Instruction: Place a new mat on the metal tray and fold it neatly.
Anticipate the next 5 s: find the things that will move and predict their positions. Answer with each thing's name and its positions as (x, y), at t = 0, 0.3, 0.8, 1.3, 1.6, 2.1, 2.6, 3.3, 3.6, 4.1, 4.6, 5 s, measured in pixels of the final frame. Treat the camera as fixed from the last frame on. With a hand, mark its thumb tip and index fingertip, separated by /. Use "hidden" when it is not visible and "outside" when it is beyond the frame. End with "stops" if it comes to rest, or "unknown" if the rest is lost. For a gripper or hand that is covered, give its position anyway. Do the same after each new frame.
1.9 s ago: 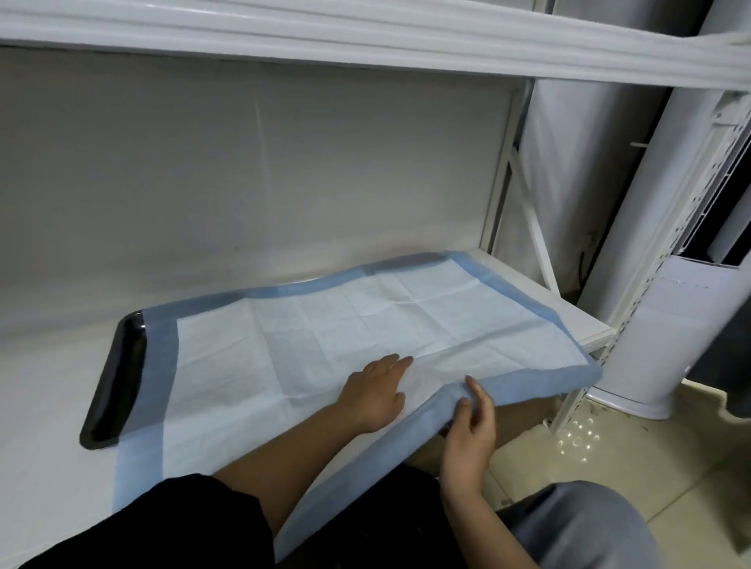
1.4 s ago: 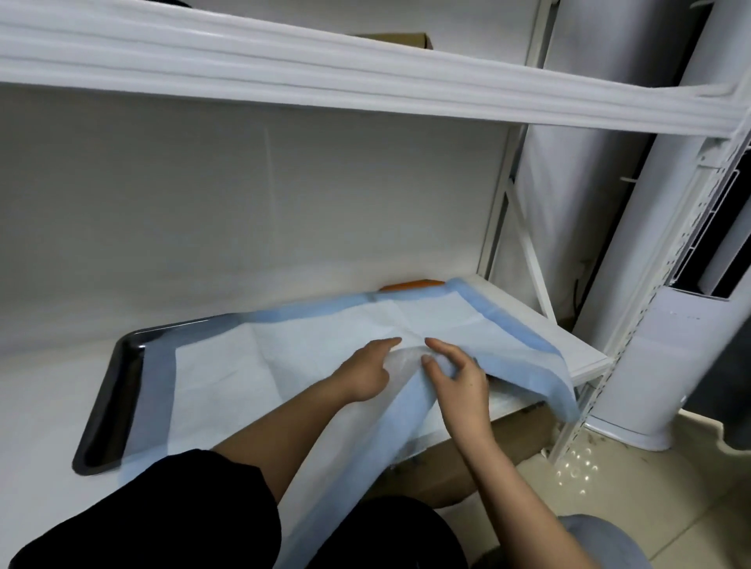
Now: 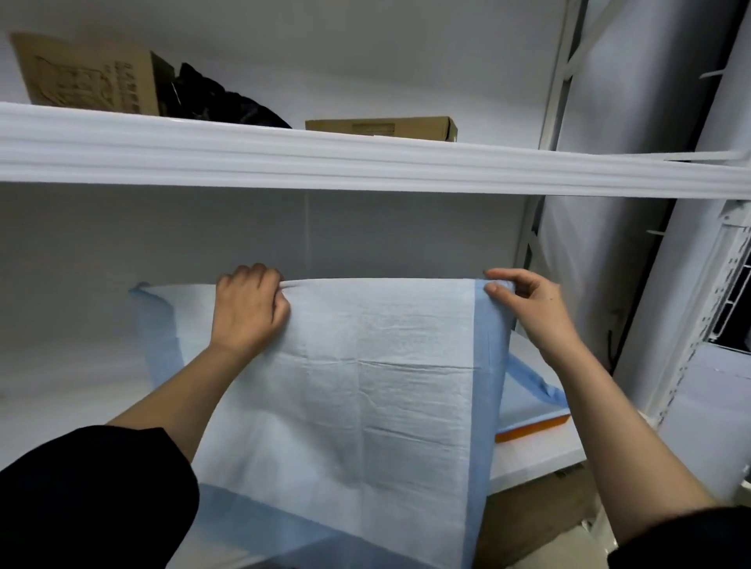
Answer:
white pad with blue border: (346, 405) (339, 402) (354, 401) (356, 403) (361, 406) (353, 411) (344, 404) (345, 402) (349, 408) (345, 415) (347, 417) (348, 422)
left hand: (275, 291)/(269, 291) (278, 291)/(269, 291) (297, 286)/(285, 290) (353, 283)/(338, 290) (329, 275)/(311, 281) (333, 275)/(313, 280) (234, 268)/(215, 275) (213, 248)/(215, 263) (195, 258)/(199, 275) (234, 261)/(242, 272) (245, 302)/(249, 262) (222, 295)/(225, 298)
right hand: (488, 282)/(485, 269) (503, 278)/(497, 268) (500, 285)/(501, 287) (378, 289)/(381, 288) (375, 290)/(383, 285) (353, 295)/(369, 298) (370, 282)/(387, 292) (371, 280)/(387, 289) (374, 284)/(390, 293) (367, 293)/(383, 303) (375, 303)/(391, 314) (374, 308)/(390, 318)

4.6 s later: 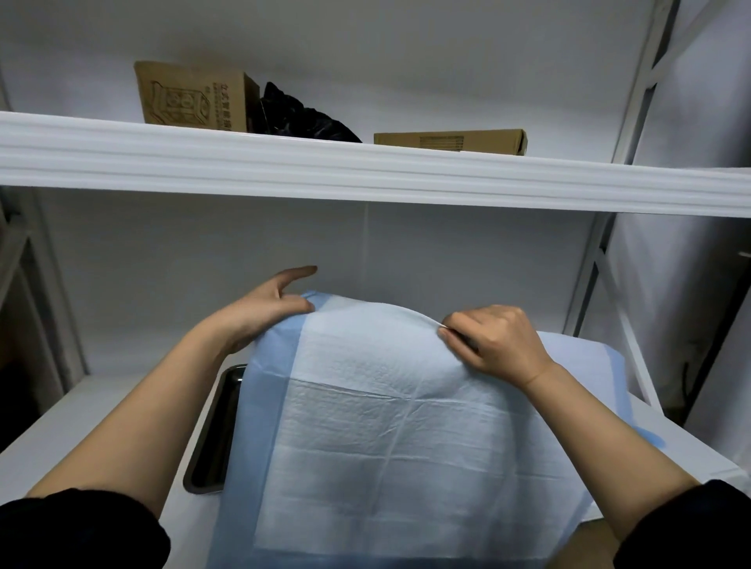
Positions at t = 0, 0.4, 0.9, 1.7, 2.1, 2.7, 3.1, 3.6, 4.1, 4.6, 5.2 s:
white pad with blue border: (411, 428) (411, 433) (424, 436) (428, 440) (428, 437) (426, 434) (414, 431) (423, 423) (422, 404) (424, 377) (459, 421)
left hand: (319, 306)/(322, 268) (295, 298)/(297, 301) (315, 292)/(303, 288) (304, 280)/(308, 297) (285, 280)/(305, 280) (314, 289)/(317, 273) (342, 278)/(346, 258) (393, 286)/(391, 289) (340, 258)/(343, 257) (308, 232)/(314, 231) (267, 255)/(283, 214)
right hand: (444, 316)/(458, 328) (443, 321)/(457, 333) (440, 324)/(456, 336) (445, 329)/(461, 341) (450, 326)/(465, 338) (458, 317)/(472, 330) (452, 313)/(459, 322) (448, 324)/(458, 312) (519, 298)/(516, 297) (542, 259)/(550, 261) (670, 273)/(652, 259)

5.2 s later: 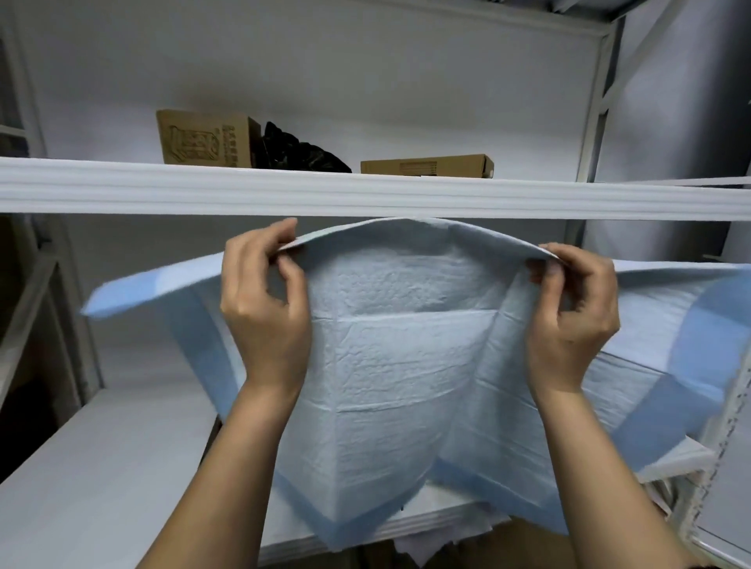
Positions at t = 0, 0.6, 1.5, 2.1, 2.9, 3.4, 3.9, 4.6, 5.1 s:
white pad with blue border: (417, 370) (406, 393) (389, 413) (393, 421) (384, 435) (390, 439) (392, 436) (388, 433) (381, 430)
left hand: (275, 255)/(286, 226) (347, 325)/(328, 280) (351, 365)/(346, 345) (382, 409)/(375, 391) (452, 499)/(444, 442) (470, 517)/(484, 457) (481, 506)/(490, 484) (483, 490)/(483, 484) (498, 424)/(496, 421)
right hand: (563, 258)/(553, 249) (475, 310)/(478, 270) (428, 365)/(423, 347) (405, 403)/(415, 395) (503, 451)/(522, 429) (540, 449)/(544, 459) (538, 455)/(537, 458) (539, 426)/(547, 436) (531, 428)/(518, 428)

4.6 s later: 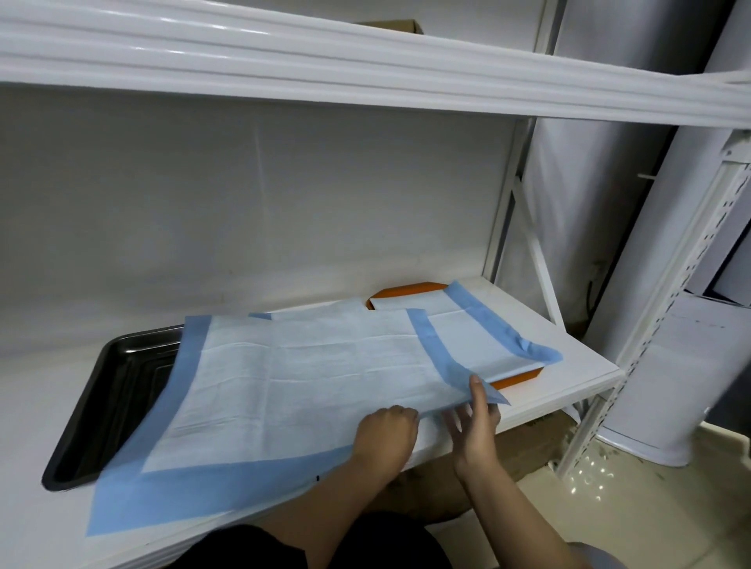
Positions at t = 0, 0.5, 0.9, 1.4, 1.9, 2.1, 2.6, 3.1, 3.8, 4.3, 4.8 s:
white pad with blue border: (299, 399) (290, 399) (271, 388) (253, 398) (224, 399) (208, 407) (223, 406) (221, 406) (306, 396) (305, 397) (305, 390)
left hand: (408, 447)/(408, 442) (424, 383)/(423, 375) (408, 302)/(415, 313) (282, 287)/(304, 311) (175, 395)/(186, 396) (150, 424)/(160, 425) (146, 424)/(133, 429) (137, 431)/(130, 430) (219, 437)/(214, 425) (238, 410)/(232, 413) (218, 419)/(219, 426)
right hand: (470, 377)/(477, 383) (460, 379)/(448, 377) unknown

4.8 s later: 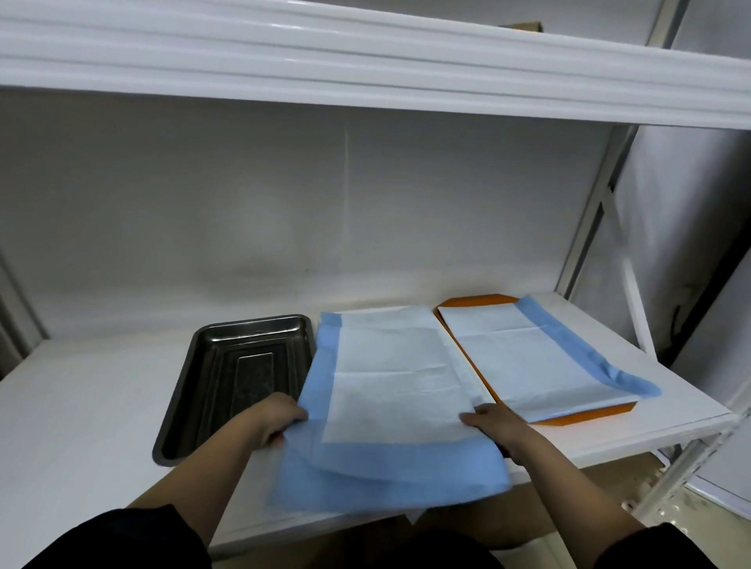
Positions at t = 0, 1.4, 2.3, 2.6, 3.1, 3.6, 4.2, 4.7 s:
white pad with blue border: (387, 399) (388, 416) (400, 414) (399, 421) (401, 421) (396, 410) (389, 402) (407, 362)
left hand: (303, 417)/(304, 424) (445, 438)/(476, 427) (503, 477)/(513, 451) outside/(509, 541) (389, 392)/(384, 381) (340, 374)/(303, 365) (334, 374)/(305, 361) (340, 328)/(334, 337)
right hand: (460, 413)/(461, 424) (500, 496)/(497, 516) (527, 480)/(506, 493) (495, 460)/(485, 480) (487, 425)/(503, 428) (440, 369)/(458, 370) (438, 349)/(429, 330) (451, 289)/(443, 263)

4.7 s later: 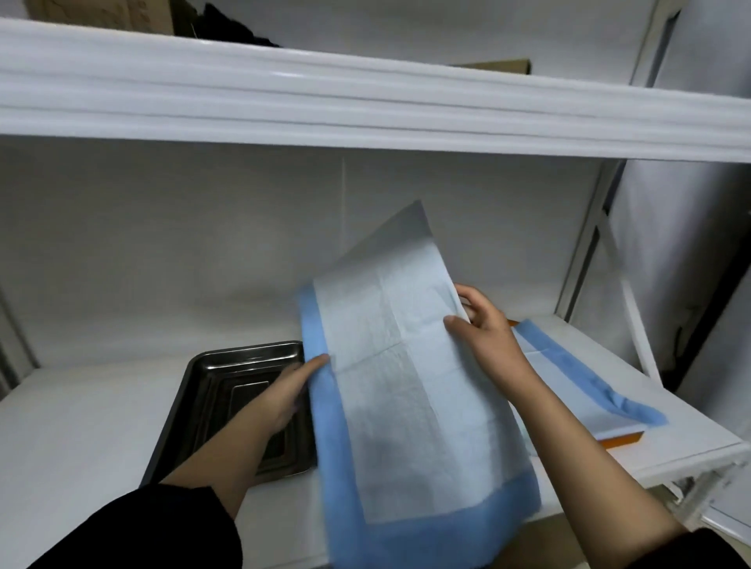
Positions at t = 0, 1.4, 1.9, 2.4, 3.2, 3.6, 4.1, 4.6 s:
white pad with blue border: (405, 393) (243, 423) (246, 429) (237, 425) (244, 427) (242, 425) (245, 427) (246, 411)
left hand: (335, 356)/(330, 365) (149, 367)/(164, 364) (183, 400)/(166, 370) (178, 398)/(184, 383) (240, 425)/(235, 411) (249, 414)/(221, 390) (222, 404)/(219, 393) (216, 395)/(206, 369)
right hand: (449, 318)/(439, 291) (324, 350)/(326, 332) (319, 385)/(313, 367) (303, 413)/(295, 394) (254, 404)/(264, 395) (250, 417)/(274, 407) (269, 395)/(272, 384) (267, 384)/(276, 365)

